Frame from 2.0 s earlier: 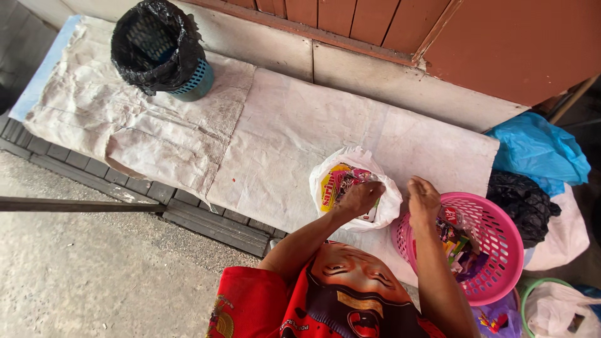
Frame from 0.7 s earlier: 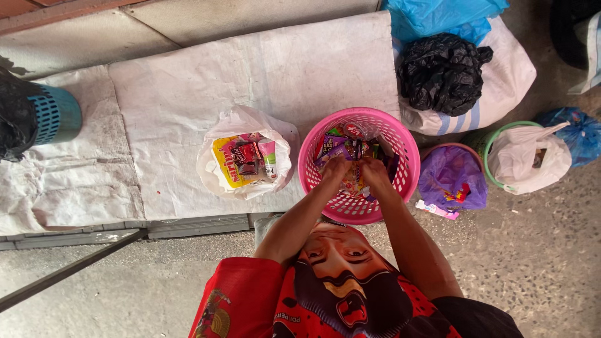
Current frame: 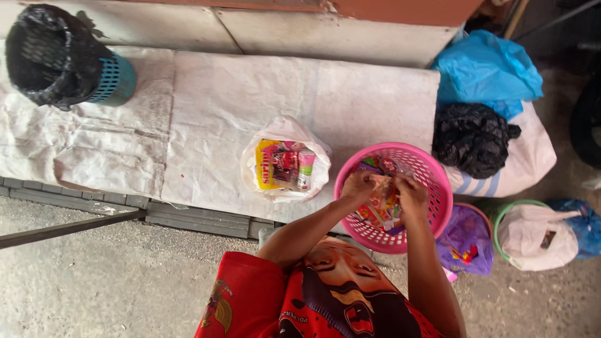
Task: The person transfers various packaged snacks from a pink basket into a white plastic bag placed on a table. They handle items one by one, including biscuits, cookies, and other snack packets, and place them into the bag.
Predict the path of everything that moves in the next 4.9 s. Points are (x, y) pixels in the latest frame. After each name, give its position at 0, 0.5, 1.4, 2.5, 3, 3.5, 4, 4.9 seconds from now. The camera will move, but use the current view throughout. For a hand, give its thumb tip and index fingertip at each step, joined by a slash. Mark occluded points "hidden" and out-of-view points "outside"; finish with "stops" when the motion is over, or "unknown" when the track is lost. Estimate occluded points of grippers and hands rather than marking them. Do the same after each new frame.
white plastic bag: (285, 162) (285, 162) (286, 159) (285, 148) stops
clear and orange snack wrapper: (379, 191) (312, 162) (277, 154) (289, 133) (284, 136) stops
red and cream carton with purple wrapper: hidden (358, 200) (358, 200) (358, 200) (358, 200) (364, 192) stops
left hand: (372, 182)/(375, 175) (300, 159)/(302, 147) (273, 165)/(272, 151) (287, 157)/(296, 140) (305, 157)/(304, 155) (358, 169)/(363, 180) (348, 167)/(354, 181) (350, 168)/(359, 178)
right hand: (397, 179)/(396, 175) (330, 159)/(329, 154) (298, 163)/(302, 156) (310, 189)/(317, 179) (386, 184)/(385, 181) (378, 185)/(376, 183) (381, 189)/(378, 183) (381, 190)/(379, 185)

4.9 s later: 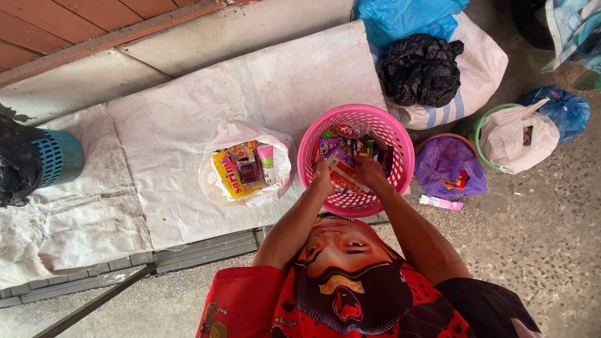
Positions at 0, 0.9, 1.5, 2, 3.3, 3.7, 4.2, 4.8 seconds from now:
red and cream carton with purple wrapper: (345, 173) (343, 163) (353, 163) (319, 166) (234, 184) stops
left hand: (318, 157)/(332, 162) (319, 149)/(334, 155) (339, 158)/(337, 154) (298, 168)/(300, 160) (210, 201)/(207, 187) (210, 196)/(202, 182) (221, 183)/(214, 171) (310, 155)/(318, 153)
right hand: (356, 165)/(353, 161) (356, 164)/(355, 158) (366, 163)/(363, 161) (332, 163)/(330, 155) (245, 182)/(246, 176) (253, 181)/(251, 175) (276, 161)/(275, 156) (365, 149)/(362, 148)

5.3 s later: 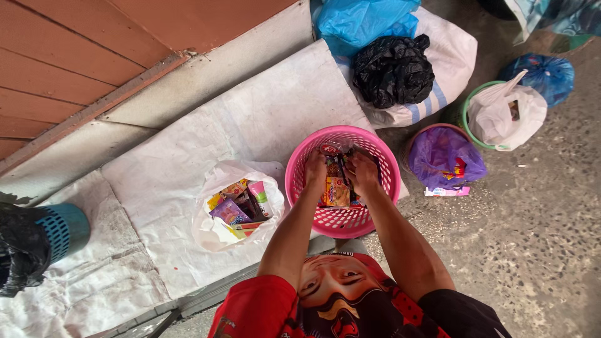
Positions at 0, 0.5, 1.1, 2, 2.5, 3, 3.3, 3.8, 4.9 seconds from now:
white plastic bag: (238, 205) (238, 205) (238, 205) (238, 217) (254, 207) (244, 210) (231, 201) (238, 196) (244, 199)
clear plastic cup with red label: (331, 148) (341, 148) (326, 162) (261, 202) stops
left hand: (323, 155)/(318, 146) (323, 148)/(320, 150) (330, 180)/(323, 162) (233, 217)/(218, 205) (246, 227)/(243, 211) (205, 203)/(205, 195) (192, 201)/(191, 185) (241, 212)/(238, 195) (212, 192)/(220, 185)
right hand: (354, 159)/(354, 154) (356, 153)/(353, 148) (342, 161)/(336, 152) (262, 209)/(264, 199) (280, 214)/(287, 206) (270, 208)/(270, 202) (263, 209)/(263, 200) (272, 204)/(273, 194) (273, 203)/(278, 190)

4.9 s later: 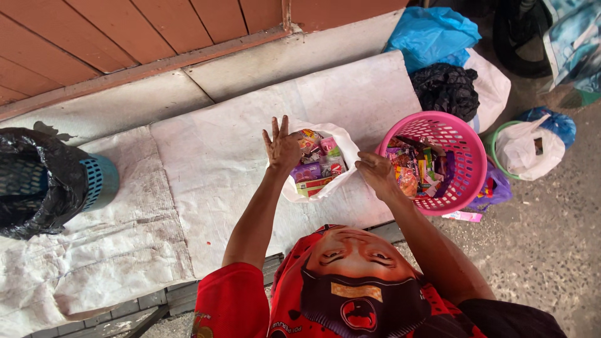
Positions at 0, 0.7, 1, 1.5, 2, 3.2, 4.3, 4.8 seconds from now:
white plastic bag: (317, 161) (307, 160) (307, 160) (307, 160) (307, 160) (307, 160) (308, 161) (305, 167)
purple and black noodle packet: (399, 156) (399, 156) (399, 156) (396, 155) (393, 157) (370, 161) (292, 176) (289, 181)
left hand: (295, 145)/(302, 140) (408, 153)/(406, 159) (398, 153)/(384, 165) (383, 158)/(382, 168) (381, 156)/(377, 168) (352, 166)/(354, 160) (279, 205)/(276, 193) (292, 201)/(292, 188)
right hand: (357, 164)/(360, 155) (445, 157)/(440, 162) (433, 159)/(427, 169) (419, 163)/(414, 168) (409, 174)/(411, 169) (392, 160)/(391, 146) (308, 178)/(307, 165) (309, 181)/(305, 178)

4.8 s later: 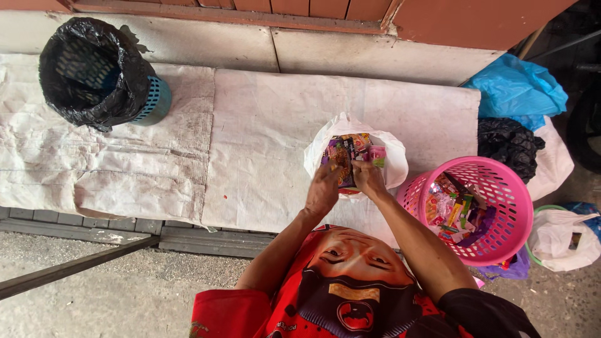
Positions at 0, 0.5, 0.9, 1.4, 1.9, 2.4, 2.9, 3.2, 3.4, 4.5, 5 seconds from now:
purple and black noodle packet: (340, 160) (330, 156) (336, 156) (328, 150) stops
clear and orange snack wrapper: (435, 207) (435, 207) (435, 207) (435, 207) (434, 196) (437, 191) (445, 197) (452, 196) (455, 194) (360, 157) (354, 157)
left hand: (335, 178)/(341, 166) (346, 181)/(341, 162) (375, 166)/(371, 167) (450, 186)/(451, 185) (450, 180)/(443, 187) (439, 199)/(426, 193) (444, 187)/(437, 192) (450, 195)/(441, 186) (451, 196)/(443, 177) (341, 163)/(337, 147) (333, 164)/(330, 147)
right hand: (355, 169)/(352, 165) (391, 167)/(389, 159) (460, 178)/(457, 172) (472, 183)/(469, 185) (460, 186)/(458, 188) (451, 188)/(448, 190) (455, 198)/(458, 192) (466, 201)/(466, 198) (472, 203)/(470, 200) (376, 159)/(374, 152) (368, 159)/(369, 150)

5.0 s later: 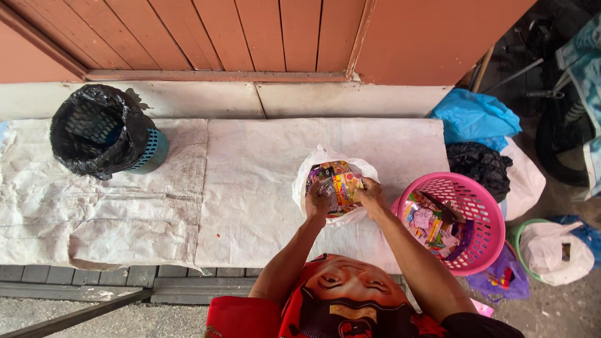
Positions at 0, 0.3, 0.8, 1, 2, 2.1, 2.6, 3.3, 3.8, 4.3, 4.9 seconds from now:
clear and orange snack wrapper: (343, 188) (343, 188) (343, 185) (344, 183) (331, 181) stops
bunch of white, red and yellow wrappers: (423, 222) (423, 222) (423, 222) (423, 222) (417, 223) (417, 223) (414, 216) (426, 213) (435, 219) (414, 212) (350, 202)
left hand: (324, 196)/(319, 180) (325, 194)/(318, 180) (347, 200)/(343, 188) (353, 196)/(348, 184) (408, 201)/(411, 210) (404, 207)/(402, 215) (399, 212)/(401, 215) (422, 212)/(417, 214) (426, 217)/(426, 217) (401, 211)/(403, 210) (343, 205)/(343, 204)
right hand: (355, 189)/(355, 180) (361, 190)/(364, 179) (377, 185)/(375, 179) (396, 187)/(395, 180) (446, 215)/(444, 213) (443, 216)/(442, 212) (431, 216)/(430, 207) (438, 217)/(436, 214) (456, 215)/(454, 210) (429, 203)/(424, 199) (357, 195)/(357, 192)

